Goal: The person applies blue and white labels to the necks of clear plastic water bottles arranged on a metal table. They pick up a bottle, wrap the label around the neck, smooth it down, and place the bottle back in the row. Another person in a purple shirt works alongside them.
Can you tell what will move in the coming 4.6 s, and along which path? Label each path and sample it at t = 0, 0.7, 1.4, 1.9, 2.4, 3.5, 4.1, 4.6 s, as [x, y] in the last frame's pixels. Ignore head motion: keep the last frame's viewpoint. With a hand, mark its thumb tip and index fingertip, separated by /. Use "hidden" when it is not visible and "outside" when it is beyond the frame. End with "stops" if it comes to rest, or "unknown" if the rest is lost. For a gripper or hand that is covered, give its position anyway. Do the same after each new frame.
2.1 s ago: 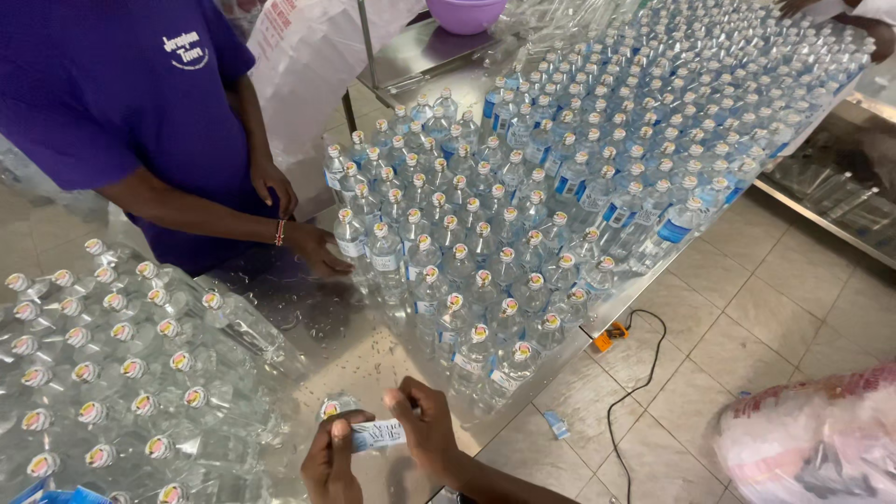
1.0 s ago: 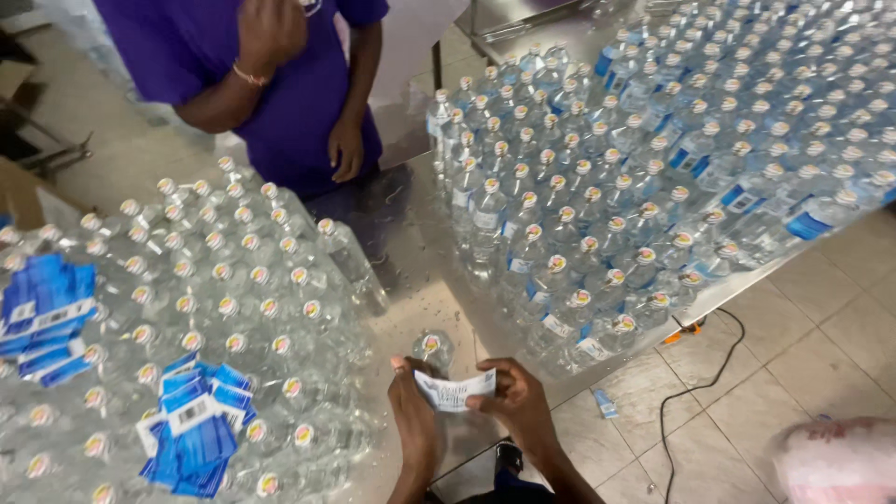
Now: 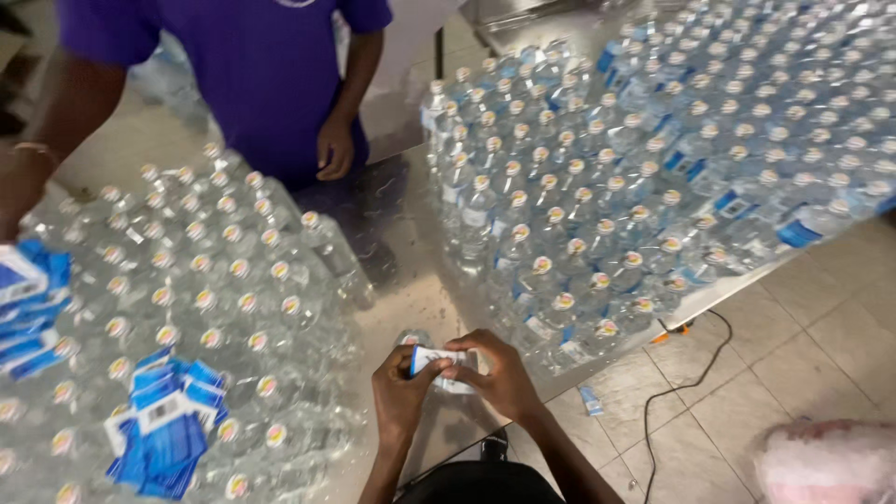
blue and white sleeve label: [442, 364] [464, 395] [442, 418] [447, 380] [413, 339] [412, 353] stops
left hand: [446, 358]/[431, 354] [442, 384]/[450, 376] [404, 411]/[405, 416] [438, 368]/[426, 372] [412, 334]/[404, 338] [392, 341]/[393, 317] [388, 349]/[392, 331] [385, 352]/[392, 337]
right hand: [444, 371]/[447, 350] [473, 387]/[476, 382] [454, 394]/[457, 393] [459, 392]/[458, 379] [428, 363]/[437, 358] [421, 331]/[413, 313] [430, 343]/[418, 321] [437, 347]/[426, 320]

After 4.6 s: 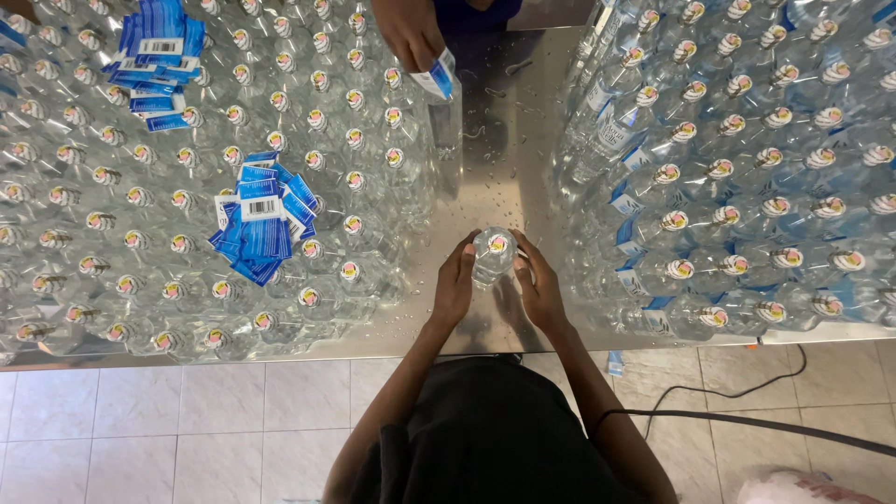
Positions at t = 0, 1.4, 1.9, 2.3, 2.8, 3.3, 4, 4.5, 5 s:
clear plastic water bottle: [493, 255] [486, 260] [541, 221] [608, 149] hidden hidden hidden hidden hidden
blue and white sleeve label: [493, 262] [480, 267] [539, 223] [591, 165] hidden hidden hidden hidden hidden
clear plastic water bottle: [405, 188] [405, 188] [405, 188] [405, 188] [405, 188] [445, 243] [480, 249] stops
blue and white sleeve label: [260, 207] [260, 207] [260, 207] [260, 207] [260, 207] [252, 243] [464, 278] [505, 276] [505, 272]
left hand: [468, 246]/[477, 233] [459, 259]/[463, 258] [503, 258]/[501, 237] [440, 319]/[449, 304] [242, 269]/[242, 246] [262, 267]/[241, 257] [446, 243]/[469, 275] [475, 229]/[479, 269] [497, 275]/[490, 240]
right hand: [519, 261]/[517, 231] [491, 262]/[508, 218] [552, 210]/[557, 189] [595, 161]/[611, 131] [381, 208]/[413, 159] [433, 260]/[471, 214] [449, 294]/[464, 312] [481, 296]/[504, 260] [508, 279]/[516, 265]

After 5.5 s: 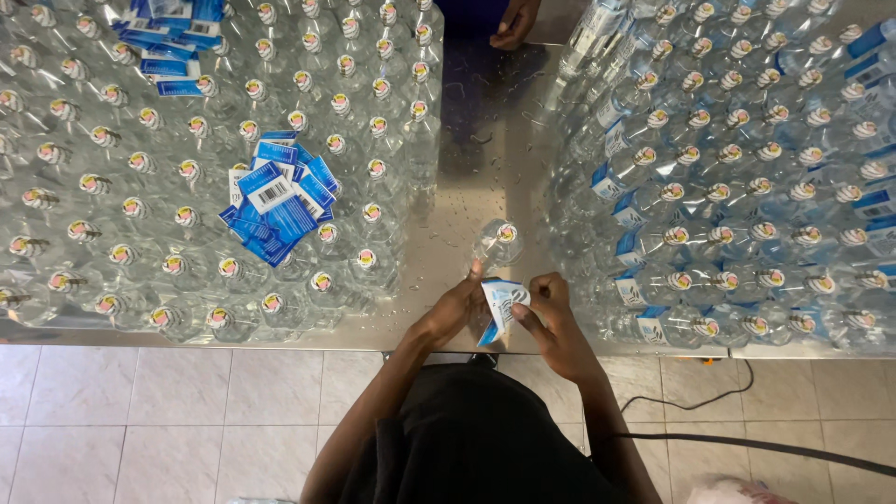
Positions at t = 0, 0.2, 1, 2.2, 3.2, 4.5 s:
clear plastic water bottle: [496, 246] [496, 246] [496, 246] [506, 242] [500, 248] [506, 230]
blue and white sleeve label: [500, 308] [512, 318] [522, 253] [505, 246] [497, 256] [500, 236]
left hand: [478, 256]/[520, 289] [515, 321]/[525, 327] [534, 231]/[514, 237] [489, 227]/[496, 209] [468, 236]/[476, 222] [484, 223]/[485, 220]
right hand: [516, 307]/[521, 320] [516, 323]/[516, 335] [547, 276]/[538, 268] [523, 229]/[512, 212] [527, 246]/[522, 221] [513, 214]/[520, 204]

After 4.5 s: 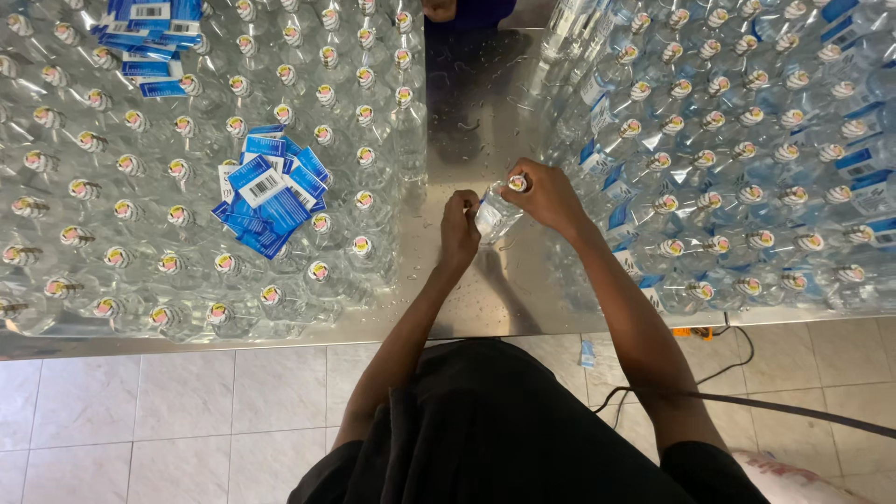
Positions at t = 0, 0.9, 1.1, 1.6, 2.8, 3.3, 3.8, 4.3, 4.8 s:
clear plastic water bottle: [372, 262] [372, 262] [372, 262] [388, 266] [507, 232] stops
blue and white sleeve label: [259, 185] [259, 185] [259, 185] [260, 189] [500, 260] [500, 244] [499, 260] [508, 292] [513, 303]
left hand: [476, 204]/[477, 201] [406, 266]/[407, 251] [273, 241]/[283, 211] [285, 220]/[282, 209] [498, 220]/[500, 265] [469, 203]/[497, 229] [500, 243]/[516, 231] [512, 278]/[514, 259] [512, 288]/[505, 293]
right hand: [504, 192]/[510, 182] [494, 207]/[504, 179] [385, 290]/[393, 227] [376, 284]/[400, 243] [506, 216]/[520, 249] [505, 242]/[521, 219] [518, 250]/[522, 247] [516, 281]/[517, 280] [530, 291]/[536, 293]

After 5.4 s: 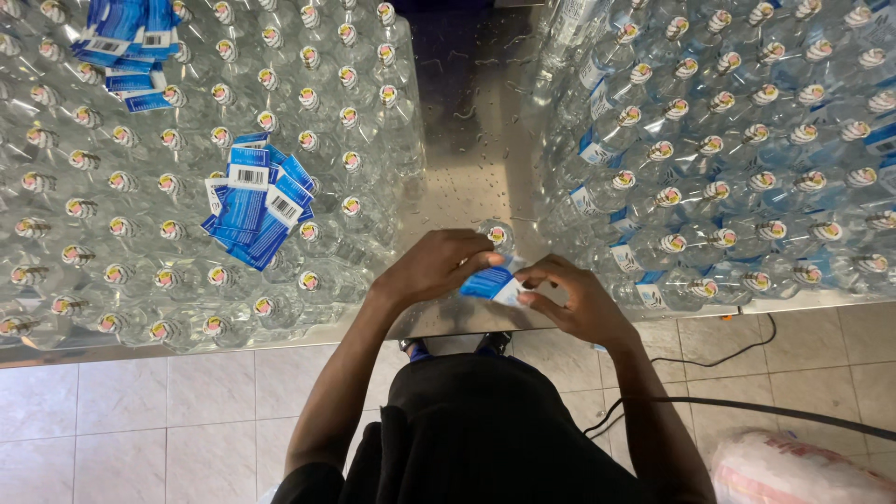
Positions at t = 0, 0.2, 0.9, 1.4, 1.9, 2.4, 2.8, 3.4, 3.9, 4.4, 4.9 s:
clear plastic water bottle: [493, 242] [493, 242] [493, 242] [493, 242] [489, 238] [495, 241] [496, 243] [493, 247] [491, 250] [506, 246] [537, 240]
blue and white sleeve label: [496, 286] [511, 238] [498, 230] [494, 243] [488, 245] [493, 251] [492, 254] [487, 258] [484, 263] [494, 248] [522, 240]
left hand: [499, 255]/[494, 262] [515, 241]/[488, 240] [484, 219]/[483, 213] [496, 217]/[493, 203] [472, 220]/[485, 202] [475, 224]/[487, 208] [468, 226]/[490, 214] [462, 232]/[484, 217] [484, 269]/[473, 262] [484, 254]/[479, 251] [512, 245]/[498, 234]
right hand: [521, 298]/[515, 278] [517, 272]/[516, 267] [527, 255]/[517, 253] [497, 274]/[497, 259] [504, 246]/[498, 216] [510, 244]/[504, 220] [498, 262]/[510, 224] [494, 268]/[515, 225] [483, 259]/[482, 219] [493, 238]/[505, 226] [532, 216]/[543, 210]

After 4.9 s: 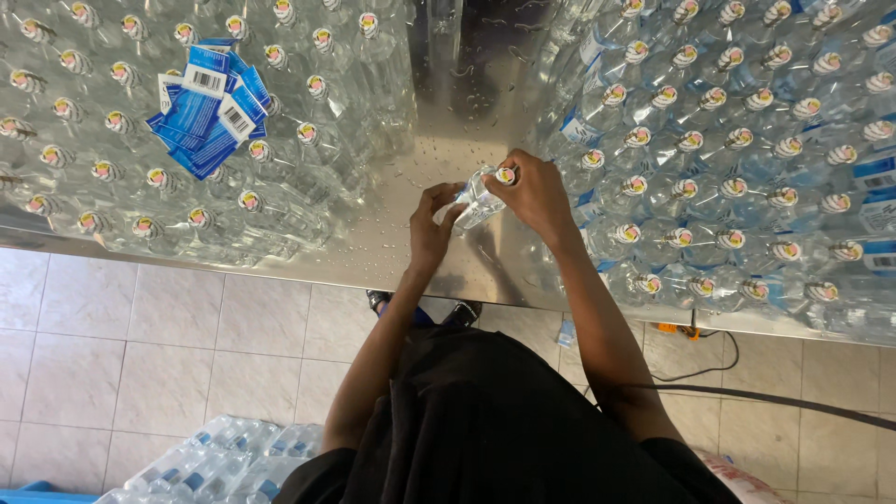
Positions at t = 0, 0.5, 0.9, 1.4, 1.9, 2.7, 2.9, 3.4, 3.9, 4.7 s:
clear plastic water bottle: [483, 196] [458, 205] [452, 205] [450, 204] [447, 205] [444, 203] [440, 204] [514, 221] [531, 210] [464, 202]
blue and white sleeve label: [477, 199] [455, 211] [449, 211] [445, 209] [440, 208] [434, 203] [432, 203] [509, 219] [519, 212] [449, 207]
left hand: [466, 202]/[455, 189] [430, 191]/[431, 188] [421, 192]/[424, 188] [421, 186]/[424, 184] [421, 189]/[427, 180] [414, 184]/[420, 186] [416, 184]/[422, 183] [496, 213]/[498, 209] [411, 236]/[412, 230] [84, 107]/[79, 78]
right hand: [490, 175]/[505, 172] [463, 207]/[476, 166] [443, 228]/[468, 182] [445, 222]/[468, 179] [432, 233]/[478, 174] [449, 227]/[478, 186] [432, 207]/[458, 164] [530, 215]/[530, 199] [550, 198]/[564, 179] [255, 155]/[289, 108]

